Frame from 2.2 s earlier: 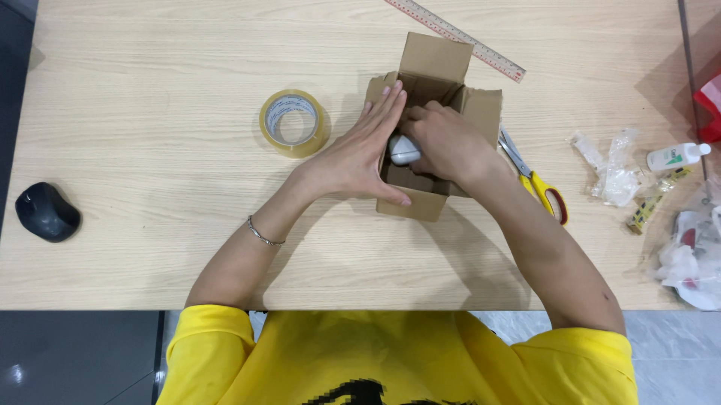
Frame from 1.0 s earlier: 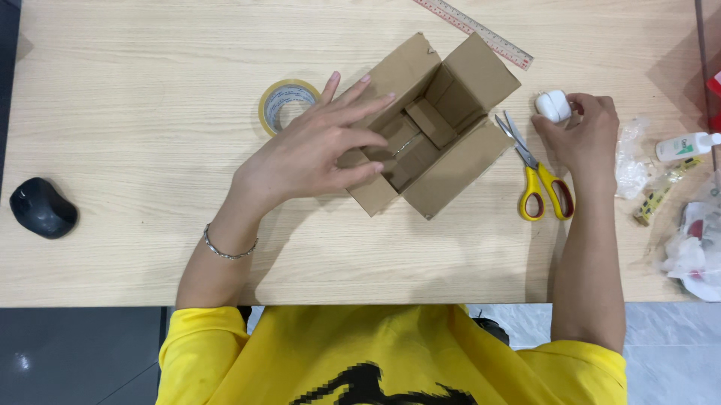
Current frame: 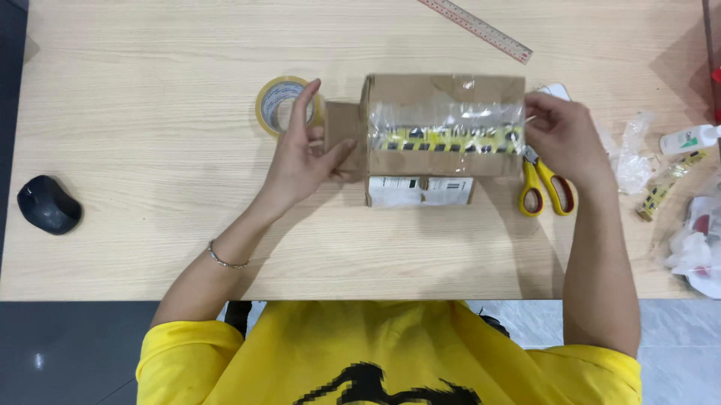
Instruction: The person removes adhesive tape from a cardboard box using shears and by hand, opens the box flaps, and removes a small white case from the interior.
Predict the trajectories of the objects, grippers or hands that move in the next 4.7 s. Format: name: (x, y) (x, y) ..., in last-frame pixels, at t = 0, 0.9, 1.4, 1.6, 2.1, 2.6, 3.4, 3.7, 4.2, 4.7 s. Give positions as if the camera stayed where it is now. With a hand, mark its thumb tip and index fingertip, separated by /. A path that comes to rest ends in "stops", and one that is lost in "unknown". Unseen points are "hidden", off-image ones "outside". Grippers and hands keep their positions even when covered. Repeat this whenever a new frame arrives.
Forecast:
brown cardboard box: (434, 135) (415, 157) (402, 148) (401, 143) (403, 143) (403, 146) (405, 157) (406, 159) (428, 128) (394, 154)
yellow-handled scissors: (537, 174) (539, 164) (546, 203) (502, 234) (475, 251) (478, 244) (469, 217) (469, 210) (529, 240) (512, 231)
left hand: (354, 147)/(317, 81) (473, 196)/(477, 103) (455, 197)/(469, 100) (452, 191)/(469, 95) (450, 190)/(472, 106) (452, 189)/(474, 112) (453, 197)/(474, 121) (453, 202)/(476, 126) (422, 202)/(492, 160) (417, 189)/(389, 155)
right hand: (517, 127)/(503, 107) (546, 196)/(561, 178) (545, 249)/(512, 245) (518, 280)/(484, 281) (515, 288)/(464, 307) (515, 281)/(464, 300) (498, 248)/(461, 265) (501, 238)/(460, 257) (546, 281)/(512, 293) (518, 269)/(491, 282)

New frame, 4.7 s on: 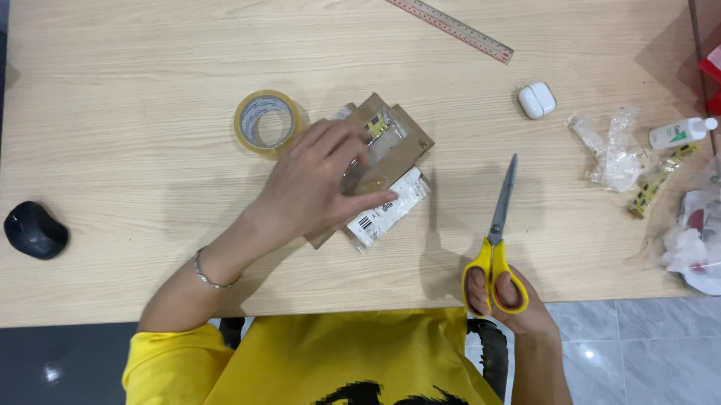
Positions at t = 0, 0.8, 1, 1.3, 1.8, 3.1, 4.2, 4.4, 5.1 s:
brown cardboard box: (370, 166) (372, 174) (365, 175) (368, 171) (373, 179) (375, 176) (396, 172) (396, 175) (399, 183)
yellow-handled scissors: (495, 239) (478, 268) (476, 255) (490, 256) (486, 247) (461, 252) (481, 273) (490, 276) (477, 242)
left hand: (394, 201)/(364, 168) (411, 212)/(430, 105) (406, 209)/(425, 108) (410, 207)/(429, 105) (420, 214)/(436, 116) (415, 210)/(429, 112) (400, 230)/(476, 157) (390, 236)/(468, 141) (392, 232)/(449, 157)
right hand: (505, 276)/(481, 288) (520, 298)/(482, 318) (522, 282)/(488, 311) (533, 279)/(489, 306) (529, 272)/(496, 302) (500, 282)/(467, 308) (517, 308)/(496, 331) (532, 307)/(518, 332) (510, 269)/(510, 300)

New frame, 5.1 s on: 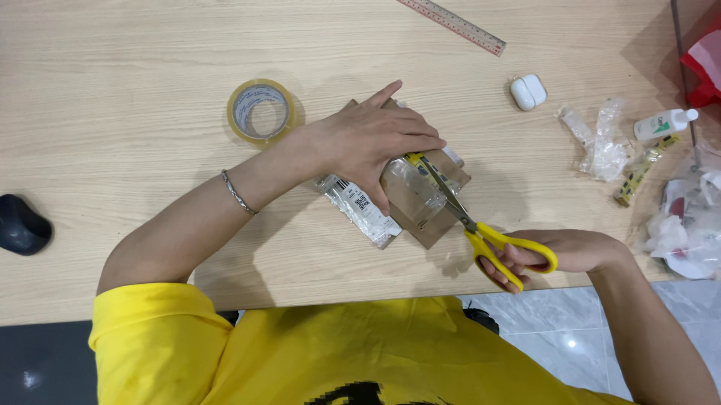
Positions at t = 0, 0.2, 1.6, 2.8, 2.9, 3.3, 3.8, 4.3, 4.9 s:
yellow-handled scissors: (471, 227) (471, 227) (466, 204) (449, 188) (448, 187) (448, 179) (443, 179) (447, 172) (448, 175)
left hand: (387, 220)/(443, 146) (386, 220)/(442, 147) (399, 224)/(461, 112) (380, 196)/(401, 102) (382, 197)/(402, 102) (382, 192)/(401, 101) (388, 196)/(405, 101) (390, 194)/(404, 94) (399, 175)/(368, 67)
right hand: (503, 252)/(503, 283) (506, 250)/(500, 280) (505, 212)/(514, 258) (465, 219)/(504, 229) (464, 218)/(504, 230) (461, 212)/(509, 220) (454, 206)/(499, 217) (459, 208)/(486, 220) (456, 205)/(506, 214)

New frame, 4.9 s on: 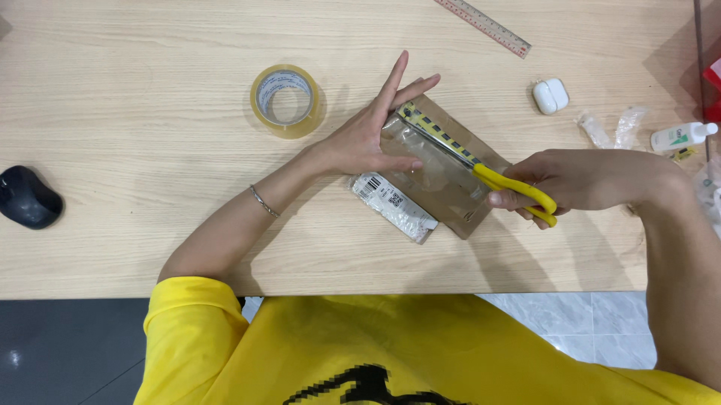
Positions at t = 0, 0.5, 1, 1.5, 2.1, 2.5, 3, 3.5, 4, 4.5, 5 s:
brown cardboard box: (431, 165) (429, 168) (428, 154) (416, 151) (416, 149) (415, 150) (425, 161) (420, 151) (414, 147) (425, 147) (430, 156)
yellow-handled scissors: (477, 169) (444, 155) (528, 104) (505, 108) (513, 104) stops
left hand: (424, 167)/(403, 54) (428, 167)/(382, 55) (413, 146)/(398, 98) (380, 120)/(384, 103) (355, 133)/(345, 139) (344, 137)/(345, 144) (344, 77)/(365, 72) (376, 212)/(411, 176) (363, 181)/(350, 177) (432, 184)/(429, 116) (408, 215)/(413, 105)
right hand: (481, 200)/(531, 212) (473, 190)/(513, 205) (528, 143)/(555, 166) (516, 137)/(525, 143) (519, 116)/(532, 122) (454, 138)/(467, 107) (488, 182)/(501, 138) (438, 219)/(504, 195) (449, 149)/(479, 113) (447, 135)/(476, 105) (500, 147)/(489, 144)

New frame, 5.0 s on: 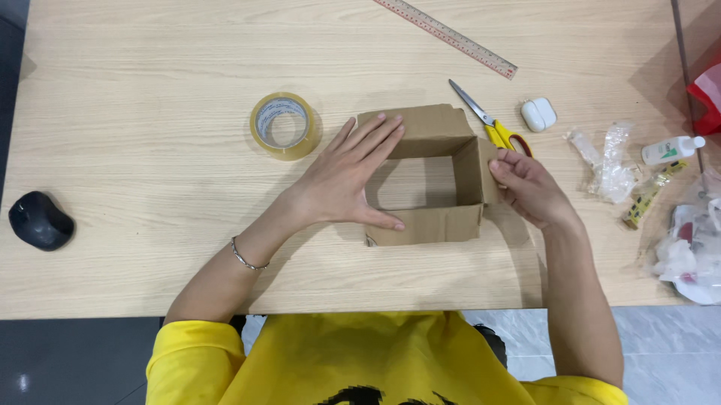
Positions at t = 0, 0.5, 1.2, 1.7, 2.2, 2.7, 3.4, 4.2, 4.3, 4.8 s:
brown cardboard box: (422, 174) (423, 174) (420, 171) (423, 168) (423, 171) (427, 155) (428, 173) (427, 163) stops
left hand: (401, 232)/(402, 127) (405, 233)/(406, 120) (272, 156)/(312, 124) (294, 164)/(319, 127) (354, 151)/(353, 82) (409, 132)/(362, 64) (366, 234)/(382, 156) (381, 183)/(406, 165) (378, 188)/(400, 168) (376, 202)/(389, 169)
right hand: (491, 165)/(481, 162) (536, 145)/(525, 134) (524, 160)/(527, 149) (522, 155)/(523, 153) (485, 155)/(510, 93) (467, 152)/(507, 87) (493, 199)/(486, 140) (472, 169)/(465, 139) (478, 171)/(467, 142) (483, 172)/(469, 143)

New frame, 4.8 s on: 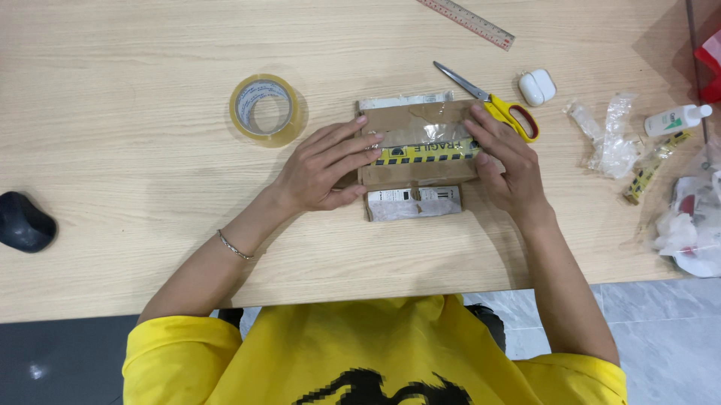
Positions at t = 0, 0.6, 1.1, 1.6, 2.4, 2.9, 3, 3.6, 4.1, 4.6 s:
brown cardboard box: (417, 153) (411, 162) (392, 171) stops
roll of clear packing tape: (267, 109) (267, 109) (267, 109) (312, 77) (386, 83) (392, 85) (391, 86) (402, 96) (400, 96) (322, 43)
left hand: (369, 189)/(381, 154) (375, 156)/(388, 138) (308, 143)/(308, 84) (338, 136)/(312, 124) (379, 121)/(374, 131) (378, 132)/(378, 136) (378, 132)/(380, 136) (385, 126)/(384, 138) (393, 138)/(396, 137) (359, 140)/(335, 97)
right hand: (480, 153)/(465, 123) (468, 166)/(465, 132) (507, 180)/(529, 127) (532, 137)/(537, 117) (437, 127)/(459, 117) (442, 136)/(467, 130) (444, 128)/(463, 118) (475, 110)/(472, 135) (476, 105)/(485, 118) (475, 135)/(507, 111)

